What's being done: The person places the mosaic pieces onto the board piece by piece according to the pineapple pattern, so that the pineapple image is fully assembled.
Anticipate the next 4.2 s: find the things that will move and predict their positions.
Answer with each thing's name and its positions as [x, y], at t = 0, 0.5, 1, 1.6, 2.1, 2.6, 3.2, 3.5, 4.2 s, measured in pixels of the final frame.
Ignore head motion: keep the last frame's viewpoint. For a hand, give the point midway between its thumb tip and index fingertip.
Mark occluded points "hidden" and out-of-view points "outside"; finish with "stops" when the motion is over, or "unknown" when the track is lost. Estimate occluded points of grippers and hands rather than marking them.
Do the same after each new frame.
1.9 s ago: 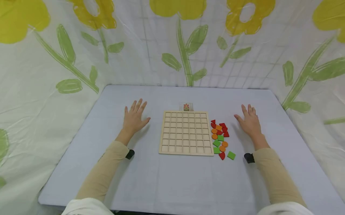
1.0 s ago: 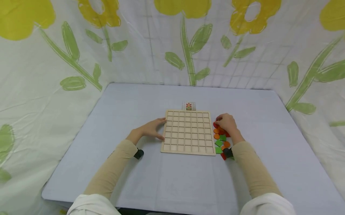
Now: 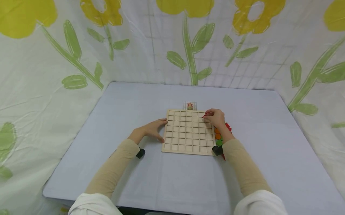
red triangle tile: [205, 115] [192, 115] [189, 118] stops
right hand: [203, 115] [189, 116] [186, 117] [186, 118] [186, 118] [186, 118] [190, 116] [208, 115] [215, 125]

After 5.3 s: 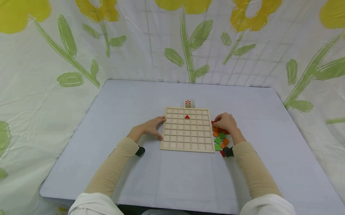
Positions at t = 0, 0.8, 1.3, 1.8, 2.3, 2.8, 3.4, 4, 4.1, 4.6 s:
red quarter-circle tile: [213, 122] [200, 117] [183, 119] stops
right hand: [212, 123] [198, 119] [181, 121] [178, 121] [179, 121] [188, 118] [216, 121] [220, 126] [220, 126] [216, 120]

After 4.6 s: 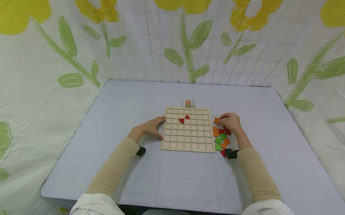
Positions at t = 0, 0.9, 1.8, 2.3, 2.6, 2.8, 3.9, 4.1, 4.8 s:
orange square tile: [217, 121] [192, 121] [189, 120] stops
right hand: [217, 120] [190, 120] [187, 121] [186, 121] [192, 118] [203, 117] [225, 122] [226, 122] [218, 118]

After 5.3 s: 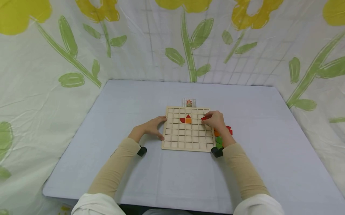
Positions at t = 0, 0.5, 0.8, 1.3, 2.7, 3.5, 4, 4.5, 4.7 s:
red quarter-circle tile: [204, 118] [196, 119] stops
red quarter-circle tile: hidden hidden hidden hidden [226, 128] [220, 118] [198, 118] [183, 126] [183, 126]
right hand: [201, 119] [193, 121] [192, 121] [193, 119] [225, 128] [216, 119] [193, 119] [181, 124] [179, 124]

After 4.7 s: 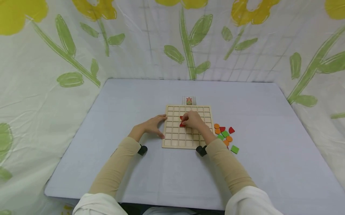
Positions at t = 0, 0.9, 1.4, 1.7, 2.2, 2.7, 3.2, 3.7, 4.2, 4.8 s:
orange round tile: [217, 126] [217, 126] [217, 126] [217, 126] [217, 126] [211, 119] [196, 122] [190, 123] stops
right hand: [180, 123] [183, 124] [207, 122] [215, 125] [215, 126] [207, 119] [192, 123] [186, 124] stops

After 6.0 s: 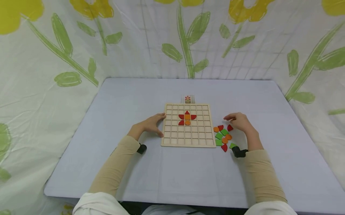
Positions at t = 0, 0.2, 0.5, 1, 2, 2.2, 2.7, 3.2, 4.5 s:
red quarter-circle tile: [230, 128] [230, 128] [230, 127] [224, 121] [194, 123] stops
orange round tile: [216, 129] [216, 129] [216, 129] [216, 129] [216, 129] [216, 129] [216, 129] [216, 129] [202, 125]
right hand: [225, 121] [229, 126] [227, 128] [222, 121] [193, 122] [193, 123] [197, 118] [220, 125] [198, 125]

